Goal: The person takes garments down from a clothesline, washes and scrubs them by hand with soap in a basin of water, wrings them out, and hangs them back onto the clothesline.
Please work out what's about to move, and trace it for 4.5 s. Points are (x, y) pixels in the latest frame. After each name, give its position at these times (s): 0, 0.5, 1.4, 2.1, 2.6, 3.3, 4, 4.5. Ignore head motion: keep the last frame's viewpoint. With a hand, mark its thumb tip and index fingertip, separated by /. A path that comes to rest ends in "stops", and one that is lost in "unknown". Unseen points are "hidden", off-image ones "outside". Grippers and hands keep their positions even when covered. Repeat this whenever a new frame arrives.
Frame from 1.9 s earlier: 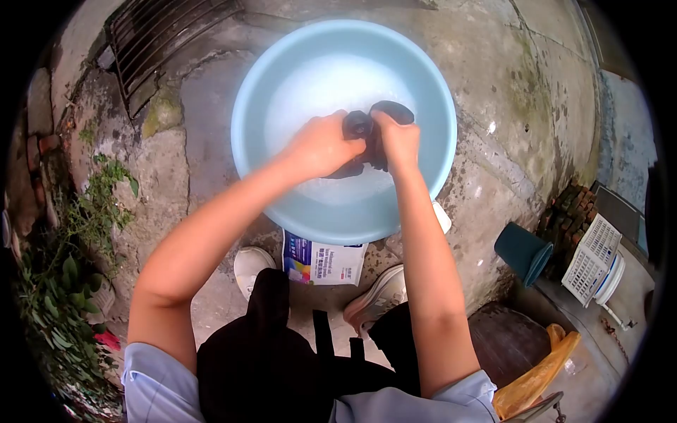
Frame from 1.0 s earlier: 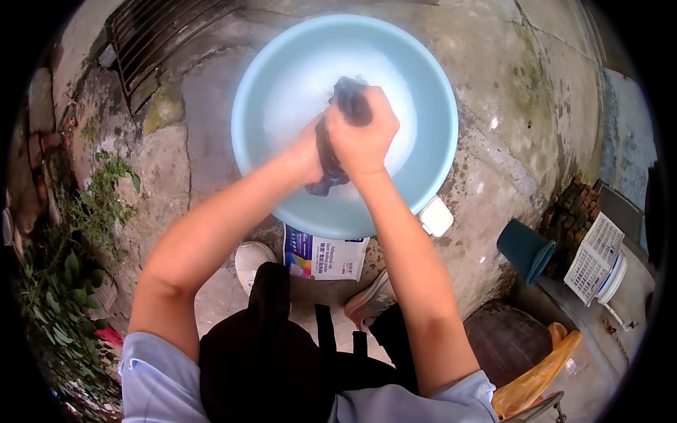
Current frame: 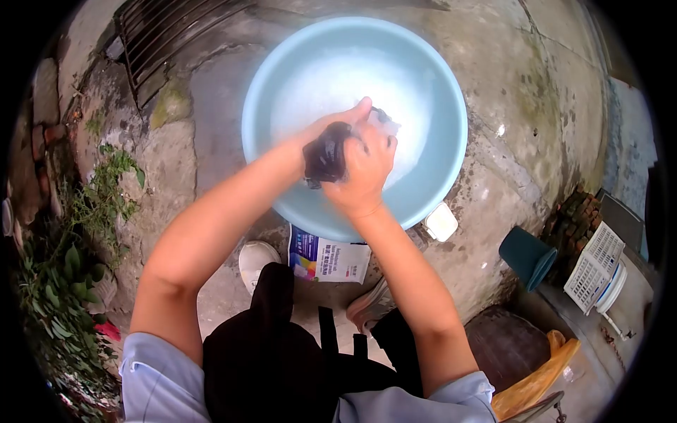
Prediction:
plain black garment: (329, 152) (358, 123) (366, 146) (371, 129) (441, 172) (415, 178) (383, 210) (357, 170)
left hand: (359, 105)/(375, 128) (332, 133)/(338, 96) (361, 124)/(359, 131) (369, 154)/(353, 83) (430, 198)/(456, 166) (407, 116)/(400, 122) (400, 194)/(388, 194) (360, 141)/(350, 154)
right hand: (320, 159)/(337, 148) (381, 146)/(394, 103) (372, 96)/(380, 94) (380, 145)/(392, 115) (447, 136)/(423, 124) (417, 185)/(445, 166) (336, 275)/(338, 269) (324, 234)/(327, 230)

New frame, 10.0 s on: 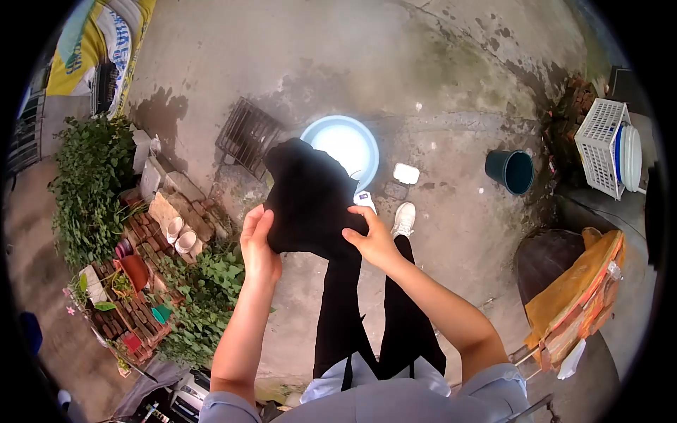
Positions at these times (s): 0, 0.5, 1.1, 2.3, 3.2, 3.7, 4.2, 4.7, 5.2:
black shorts with white markings: (309, 201) (339, 153) (338, 151) (342, 158) (332, 158) (339, 157) (317, 159) (330, 155) (334, 159)
left hand: (268, 211)/(268, 204) (333, 169)/(326, 155) (334, 144)/(330, 137) (333, 166)/(333, 151) (319, 151)/(326, 151) (334, 163)/(333, 149) (315, 142)/(326, 142) (317, 151)/(324, 150) (308, 148)/(318, 150)
right hand: (343, 232)/(350, 209) (351, 175)/(353, 157) (338, 147)/(340, 132) (344, 166)/(343, 143) (328, 140)/(328, 139) (349, 169)/(340, 143) (317, 170)/(317, 163) (339, 143)/(340, 137) (347, 149)/(347, 147)

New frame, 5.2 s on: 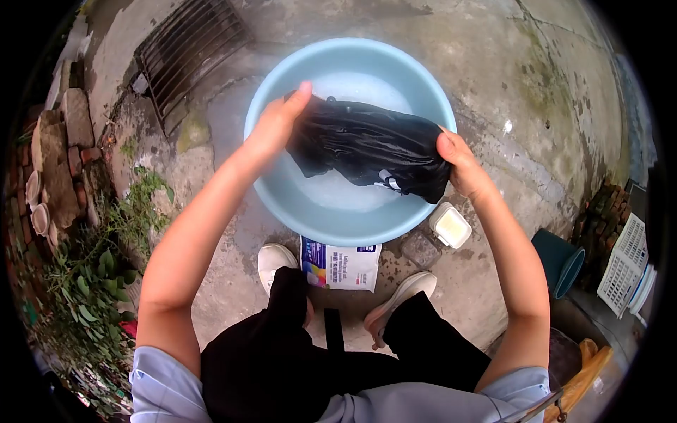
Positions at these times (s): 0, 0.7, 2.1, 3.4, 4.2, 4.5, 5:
black shorts with white markings: (368, 146) (374, 158) (376, 146) (370, 176) (373, 146) (330, 158) (326, 130)
left hand: (305, 81)/(324, 103) (321, 205)/(313, 170) (391, 200)/(388, 187) (403, 264)/(414, 241) (285, 133)/(314, 117) (247, 95)/(289, 85) (279, 107)/(349, 93)
right hand: (428, 139)/(411, 131) (462, 140)/(460, 151) (378, 167)/(366, 150) (365, 174)/(359, 151) (391, 175)/(382, 147) (364, 211)/(351, 186) (363, 228)/(362, 202)

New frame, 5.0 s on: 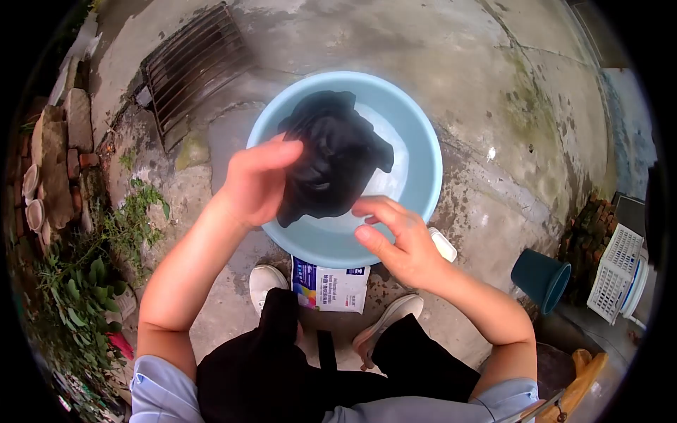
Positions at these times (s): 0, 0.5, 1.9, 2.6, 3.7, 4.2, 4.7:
black shorts with white markings: (328, 157) (364, 133) (351, 181) (338, 202) (358, 216) (341, 172) (342, 155)
left hand: (291, 135)/(347, 125) (305, 126)/(308, 77) (268, 121)/(288, 126) (316, 192)/(354, 176) (269, 221)/(282, 200) (332, 173)/(344, 142) (299, 118)/(332, 119)
right hand: (356, 245)/(354, 223) (440, 159)/(428, 141) (428, 219)/(439, 213) (335, 167)/(326, 171) (441, 195)/(440, 183) (352, 188)/(361, 135) (299, 167)/(304, 156)

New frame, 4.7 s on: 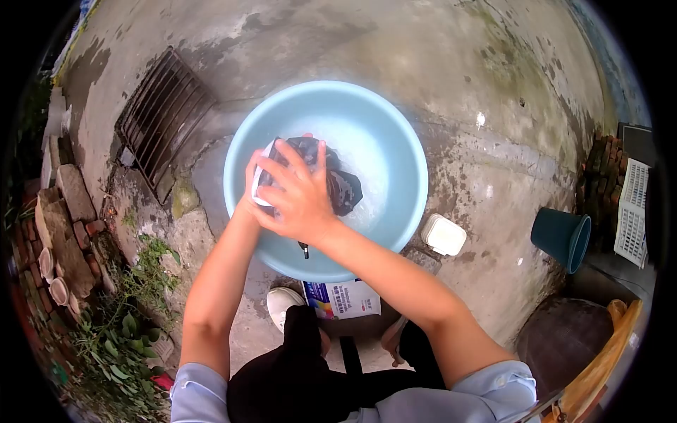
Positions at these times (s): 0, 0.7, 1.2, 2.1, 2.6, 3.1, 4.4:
black shorts with white markings: (312, 174) (319, 172) (304, 176) (299, 153) (299, 193) (318, 175) (318, 176)
left hand: (262, 148)/(294, 139) (323, 212)/(319, 169) (257, 138)/(308, 145) (269, 144)/(288, 135) (307, 175)/(321, 174) (317, 199)/(308, 165) (319, 200)/(307, 160)
right hand: (271, 200)/(270, 190) (330, 171)/(359, 139) (264, 204)/(275, 188) (320, 169)/(327, 149) (296, 144)/(305, 138) (321, 172)/(340, 140) (329, 187)/(329, 148)

